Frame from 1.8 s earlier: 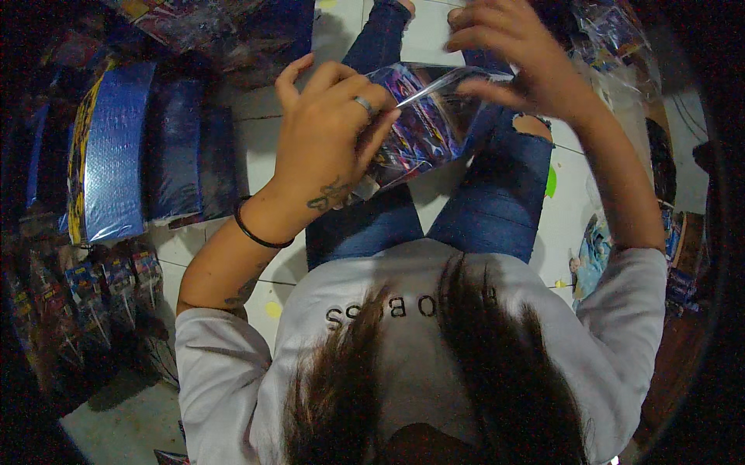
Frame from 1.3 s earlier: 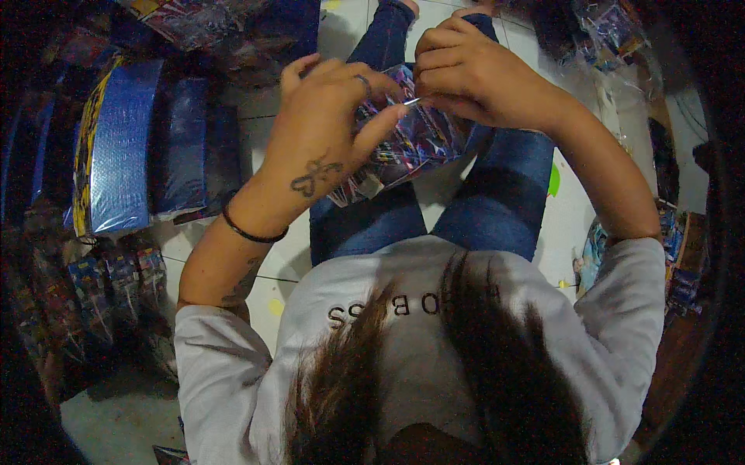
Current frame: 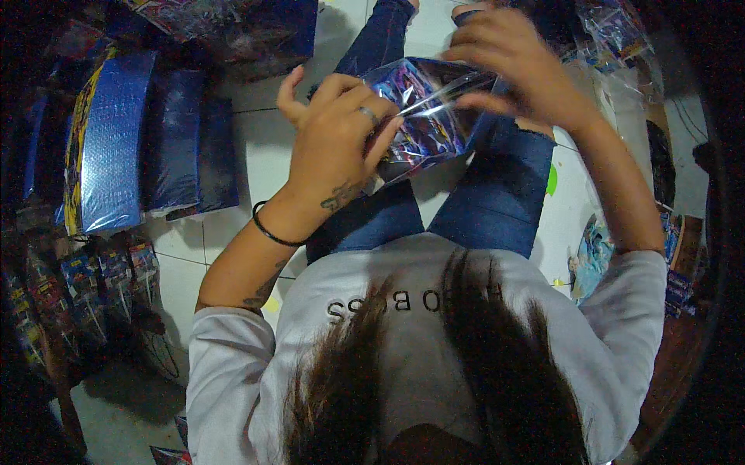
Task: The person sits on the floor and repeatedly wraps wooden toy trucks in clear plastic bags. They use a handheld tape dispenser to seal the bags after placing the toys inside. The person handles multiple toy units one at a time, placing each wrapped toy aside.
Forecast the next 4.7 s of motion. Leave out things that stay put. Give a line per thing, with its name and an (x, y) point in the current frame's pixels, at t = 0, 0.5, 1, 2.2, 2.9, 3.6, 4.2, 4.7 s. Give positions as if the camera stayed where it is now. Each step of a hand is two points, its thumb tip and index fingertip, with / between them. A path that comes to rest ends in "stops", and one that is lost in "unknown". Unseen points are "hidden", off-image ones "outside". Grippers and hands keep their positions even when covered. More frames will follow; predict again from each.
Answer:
bagged toy truck with red, white and blue graphics: (421, 119) (415, 135) (404, 136) (404, 139) (429, 128) (421, 153) (394, 138) (428, 126)
green and orange tape dispenser: (551, 179) (551, 179) (551, 179) (551, 179) (543, 161) (369, 113) (445, 170) (445, 204)
left hand: (392, 127)/(386, 118) (410, 127)/(402, 112) (403, 106)/(392, 93) (349, 173)/(346, 167) (411, 184)/(409, 135) (413, 197)/(419, 160) (407, 188)/(409, 146) (398, 165)/(394, 125)
right hand: (462, 88)/(453, 62) (447, 114)/(442, 102) (440, 115)/(422, 95) (395, 187)/(383, 157) (537, 159)/(559, 154) (381, 63)/(380, 37) (492, 187)/(483, 130) (452, 226)/(454, 185)

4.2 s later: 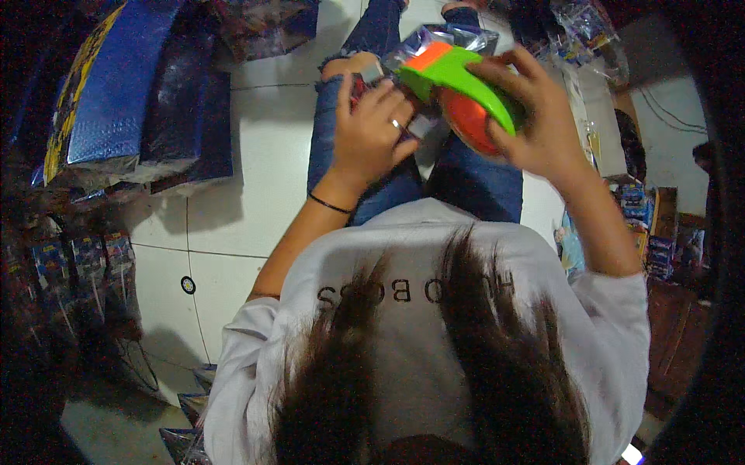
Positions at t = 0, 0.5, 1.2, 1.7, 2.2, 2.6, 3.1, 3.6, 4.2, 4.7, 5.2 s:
bagged toy truck with red, white and blue graphics: (410, 81) (438, 72) (432, 45) (413, 48) outside (66, 73) hidden hidden hidden hidden hidden
green and orange tape dispenser: (463, 95) (453, 153) (526, 147) (537, 161) stops
bagged wooden toy truck with purple Booyah graphics: (582, 33) (582, 33) (582, 33) (582, 33) (582, 33) (582, 33) (582, 33) (573, 12) (499, 20) (483, 13) (461, 24)
left hand: (411, 143)/(416, 98) (403, 120)/(403, 79) (372, 119)/(401, 94) (366, 87)/(305, 33) (142, 282)/(59, 211) (18, 181)/(27, 172) (287, 56)/outside outside (484, 112)/(474, 110) outside (310, 11)/(303, 4)
right hand: (496, 123)/(485, 74) (456, 178)/(454, 139) (525, 141)/(543, 148) (485, 82)/(441, 37) outside unknown

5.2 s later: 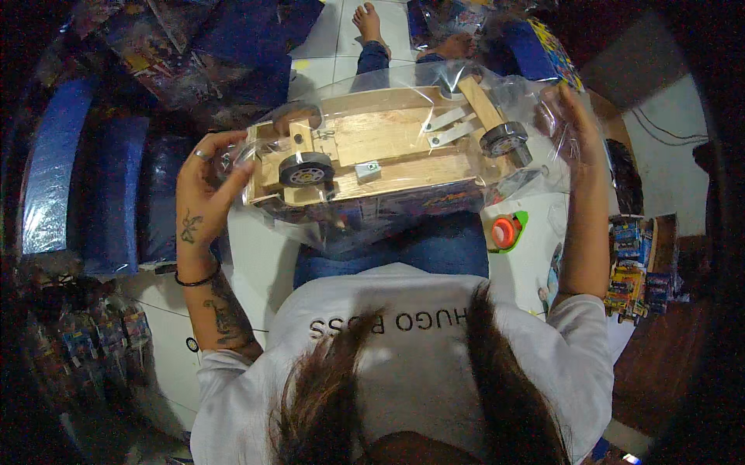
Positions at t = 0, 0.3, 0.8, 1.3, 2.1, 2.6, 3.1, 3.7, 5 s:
bagged wooden toy truck with purple Booyah graphics: (384, 157) (395, 156) (384, 161) (396, 153) (465, 68) (472, 140) (418, 107) (398, 110) (440, 128)
left hand: (251, 152)/(246, 140) (211, 111)/(203, 125) (202, 113)/(199, 108) (154, 108)/(174, 103) (228, 95)/(205, 74) (433, 107)/(418, 82) (288, 56)/(303, 67) (263, 68)/(282, 76) (364, 144)/(329, 98)
right hand: (575, 87)/(544, 96) (614, 119)/(599, 120) (545, 165)/(523, 99) (525, 186)/(529, 89) unknown

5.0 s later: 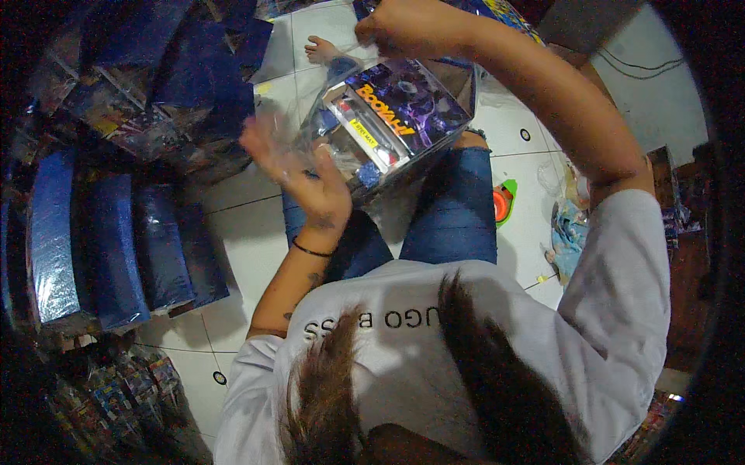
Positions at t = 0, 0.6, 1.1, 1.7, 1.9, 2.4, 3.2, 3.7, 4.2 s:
green and orange tape dispenser: (503, 202) (503, 202) (503, 202) (547, 168) (446, 38) (381, 30) (436, 228) (502, 184) (518, 189)
bagged wooden toy truck with purple Booyah graphics: (390, 122) (391, 122) (383, 119) (383, 130) (379, 127) (372, 129) (381, 117) (386, 116) (344, 123)
left hand: (317, 157)/(277, 123) (434, 151)/(374, 86) (438, 151)/(417, 92) (425, 168)/(418, 135) (425, 168)/(415, 136) (428, 165)/(413, 139) (403, 172)/(433, 141) (285, 164)/(302, 137) (356, 3)/(319, 4)
right hand: (397, 61)/(374, 46) (423, 84)/(397, 70) (433, 126)/(404, 98) (559, 169)/(551, 161) (473, 25)/outside (348, 18)/(356, 5) (457, 241)/(453, 215) (492, 185)/(520, 172) (398, 213)/(398, 181)

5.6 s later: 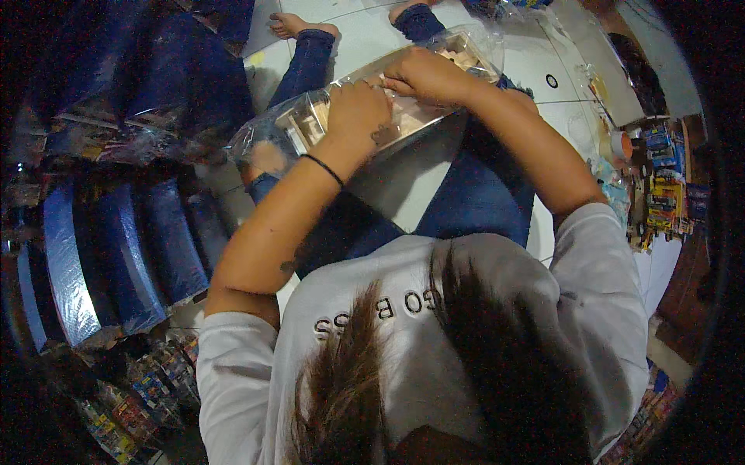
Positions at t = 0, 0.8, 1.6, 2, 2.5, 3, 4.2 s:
green and orange tape dispenser: hidden (591, 63) (417, 56) (470, 183) (579, 148) (551, 139) (494, 38)
left hand: (386, 102)/(374, 91) (393, 89)/(378, 100) (395, 92)/(392, 93) (391, 87)/(387, 88) (394, 81)/(388, 56) (384, 90)/(375, 91) (375, 98)/(370, 91)
right hand: (386, 86)/(396, 79) (586, 78)/(594, 71) (416, 41)/(413, 18) (464, 192)/(469, 156) (580, 158)/(594, 146) (554, 149)/(567, 138) (513, 51)/(515, 11)

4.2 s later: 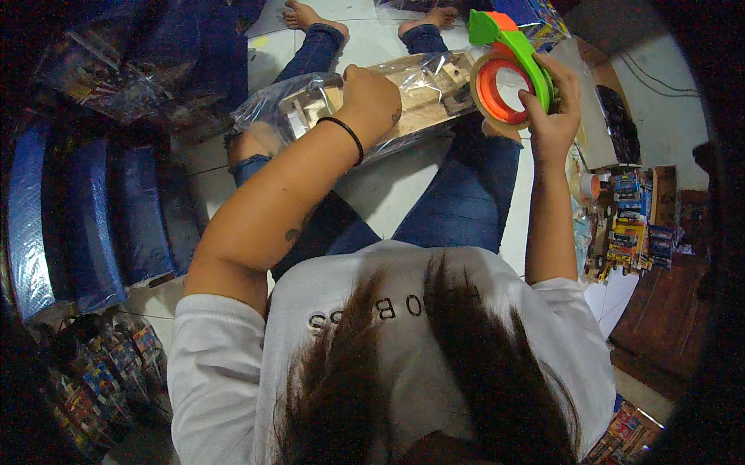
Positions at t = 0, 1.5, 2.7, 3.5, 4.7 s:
green and orange tape dispenser: (509, 76) (395, 29) (550, 171) (515, 156) (515, 156)
bagged wooden toy truck with purple Booyah graphics: (384, 105) (387, 107) (389, 101) (386, 110) (423, 124)
left hand: (380, 105)/(375, 98) (395, 95)/(393, 99) (389, 67)/(371, 61) (349, 29)/(364, 58) (422, 221)/(463, 100)
right hand: (524, 91)/(536, 58) (386, 19)/(385, 15) (544, 187)/(560, 171) (447, 62)/(432, 67) (425, 42)/(418, 35)

